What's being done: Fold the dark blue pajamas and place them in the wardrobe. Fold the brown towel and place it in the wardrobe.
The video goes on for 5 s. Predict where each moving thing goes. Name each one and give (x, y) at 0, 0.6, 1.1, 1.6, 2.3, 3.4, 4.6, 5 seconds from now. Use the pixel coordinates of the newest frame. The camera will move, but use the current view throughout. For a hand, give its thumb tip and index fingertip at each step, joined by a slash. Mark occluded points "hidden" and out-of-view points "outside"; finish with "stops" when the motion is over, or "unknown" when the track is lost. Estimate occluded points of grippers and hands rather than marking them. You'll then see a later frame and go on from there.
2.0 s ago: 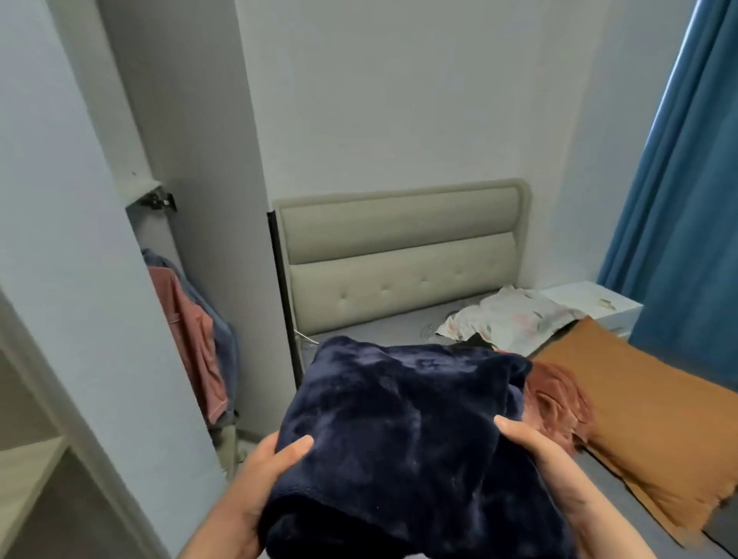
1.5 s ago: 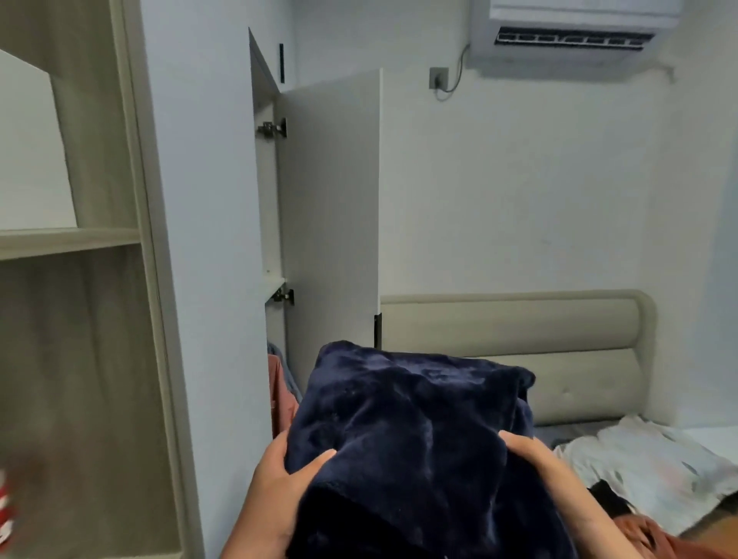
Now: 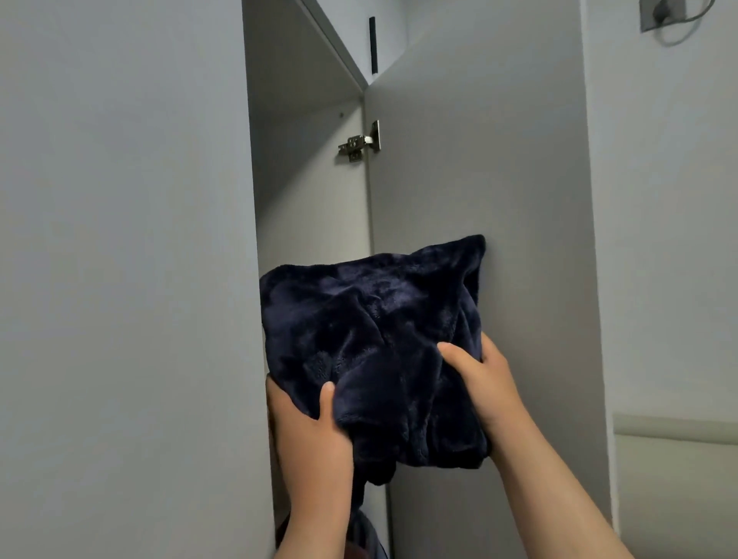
dark blue velvet pajamas: (378, 357) (315, 337) (310, 348) (270, 358) (219, 352) (234, 354) hidden hidden
left hand: (332, 376)/(287, 349) (297, 336)/(246, 340) (334, 407)/(282, 367) (235, 400)/(222, 361) (225, 381)/(184, 359) (306, 372)/(309, 361) unknown
right hand: (436, 346)/(439, 319) (305, 329)/(300, 329) (307, 353)/(298, 344) (282, 378)/(276, 346) (238, 383)/(234, 353) (358, 360)/(346, 337) unknown

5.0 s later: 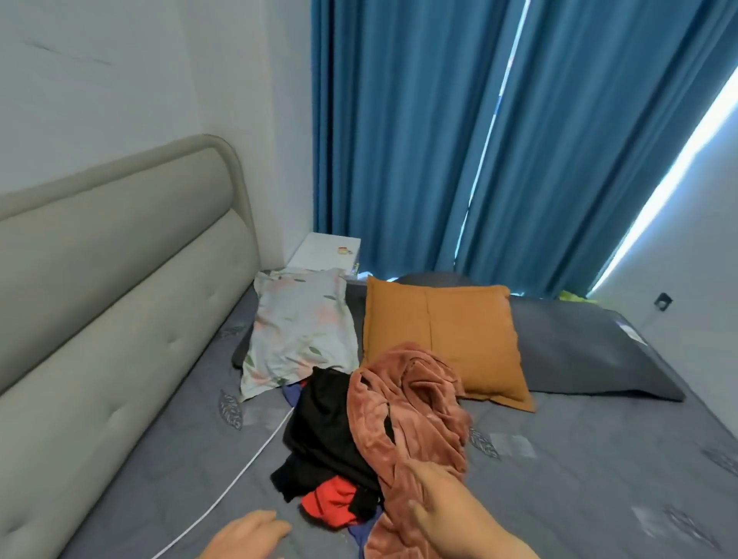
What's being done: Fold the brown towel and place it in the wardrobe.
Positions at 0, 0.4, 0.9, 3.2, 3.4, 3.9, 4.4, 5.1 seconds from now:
rust-brown fleece pants: (409, 421) (409, 421) (409, 421) (504, 527) (508, 542) (690, 497) outside outside
left hand: (295, 518)/(316, 520) (353, 539)/(362, 516) (392, 520)/(398, 508) (409, 539)/(409, 530) (444, 539)/(446, 499) (503, 495)/(496, 476) (711, 219)/(645, 205) unknown
right hand: (407, 491)/(393, 447) outside/(459, 535) outside/(469, 553) outside outside outside outside unknown

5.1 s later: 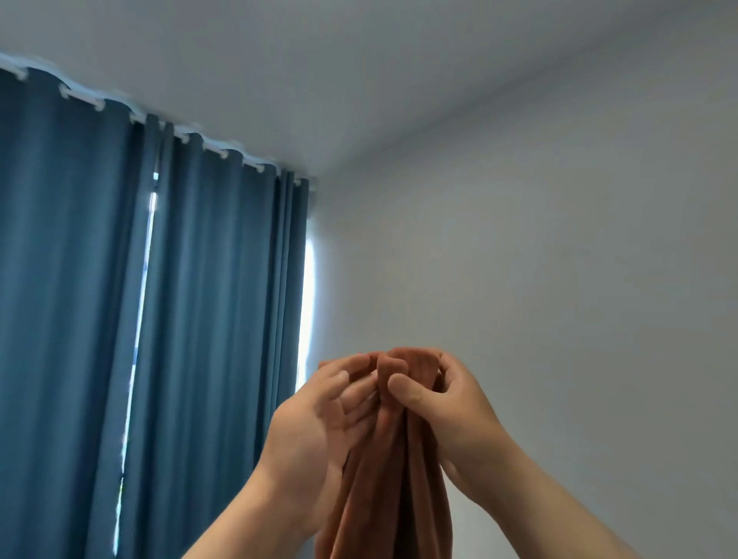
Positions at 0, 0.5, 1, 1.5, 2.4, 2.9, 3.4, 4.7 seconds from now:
rust-brown fleece pants: (390, 467) (394, 467) outside outside outside outside outside outside
left hand: (349, 373)/(384, 363) (368, 476)/(381, 462) (323, 553)/(332, 534) outside outside outside outside outside
right hand: (383, 381)/(393, 361) (433, 415)/(396, 382) (361, 542)/(355, 536) outside outside outside outside outside

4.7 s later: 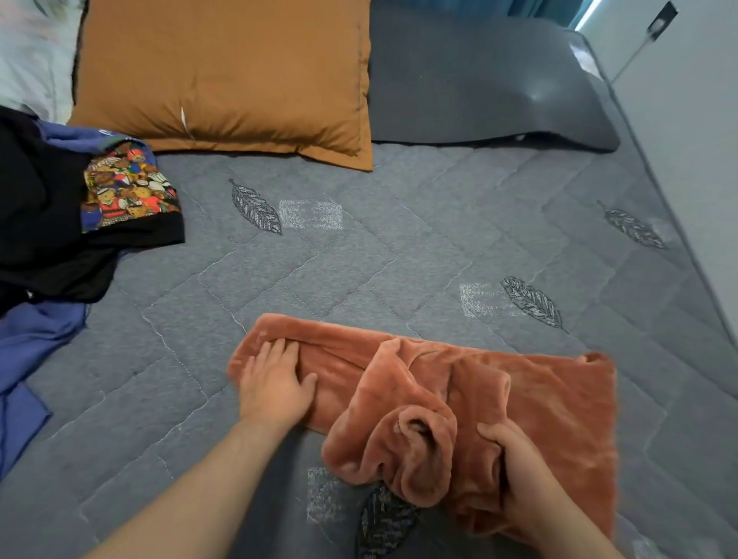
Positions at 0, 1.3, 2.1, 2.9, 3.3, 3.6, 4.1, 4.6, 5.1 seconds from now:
rust-brown fleece pants: (432, 421) (411, 401) (385, 411) (512, 437) (445, 402) (387, 408) (409, 403) hidden hidden
left hand: (313, 370)/(295, 337) (250, 361)/(247, 339) (287, 372)/(263, 341) (537, 409)/(536, 402) (384, 348)/(435, 359) (357, 395)/(327, 368) (376, 393)/(377, 393) unknown
right hand: (476, 429)/(465, 415) (439, 405)/(431, 384) (511, 421)/(527, 436) (646, 464)/(636, 411) (439, 415)/(451, 347) (432, 408)/(430, 392) (464, 402)/(457, 380) unknown

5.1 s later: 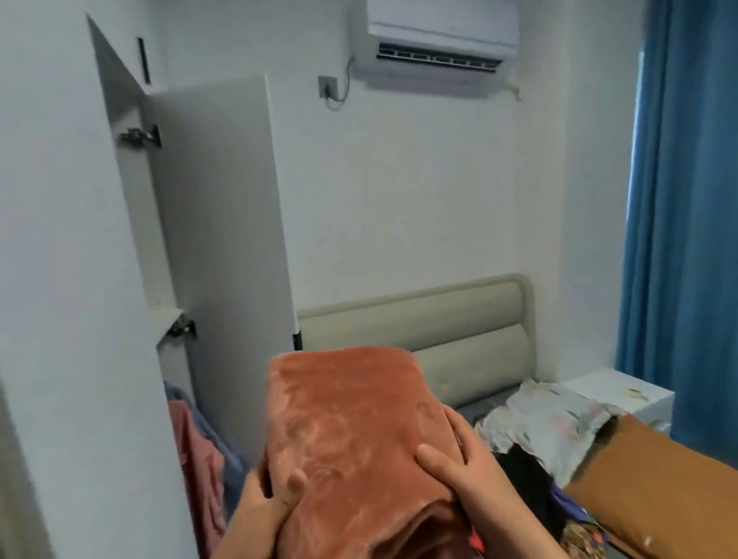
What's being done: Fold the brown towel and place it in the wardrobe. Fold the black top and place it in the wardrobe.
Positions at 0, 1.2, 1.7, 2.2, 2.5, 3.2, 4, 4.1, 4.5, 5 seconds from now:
rust-brown fleece pants: (360, 455) (217, 251) (196, 256) (142, 267) (121, 279) (133, 280) (150, 293) (150, 293) hidden hidden
left hand: (323, 484)/(290, 434) (205, 291)/(171, 278) (176, 278)/(138, 267) (124, 271)/(83, 272) (130, 272)/(83, 280) (138, 288)/(101, 278) (246, 340)/(240, 323) (261, 345)/(254, 334) (323, 377)/(327, 366) (377, 379)/(382, 387)
right hand: (419, 460)/(421, 404) (247, 281)/(251, 256) (220, 259)/(214, 250) (151, 269)/(149, 256) (139, 276)/(131, 273) (158, 287)/(154, 277) (278, 336)/(277, 317) (301, 341)/(301, 323) (389, 389)/(391, 373) (454, 405)/(463, 392)

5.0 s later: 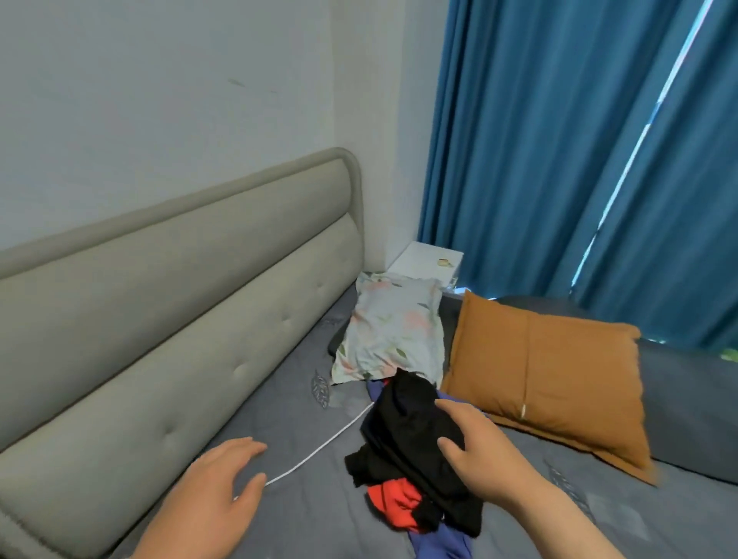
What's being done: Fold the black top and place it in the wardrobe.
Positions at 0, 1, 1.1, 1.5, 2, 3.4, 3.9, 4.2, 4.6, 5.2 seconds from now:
black top: (413, 436) (425, 428) (425, 427) (428, 433) (527, 378) hidden hidden outside outside outside
left hand: (262, 481)/(268, 466) (403, 469)/(411, 439) (404, 467)/(413, 434) (415, 424)/(422, 422) (499, 345)/(489, 336) outside outside unknown
right hand: (439, 437)/(434, 397) (436, 492)/(452, 476) (428, 490)/(451, 476) (463, 479)/(461, 473) (583, 396)/(603, 400) unknown

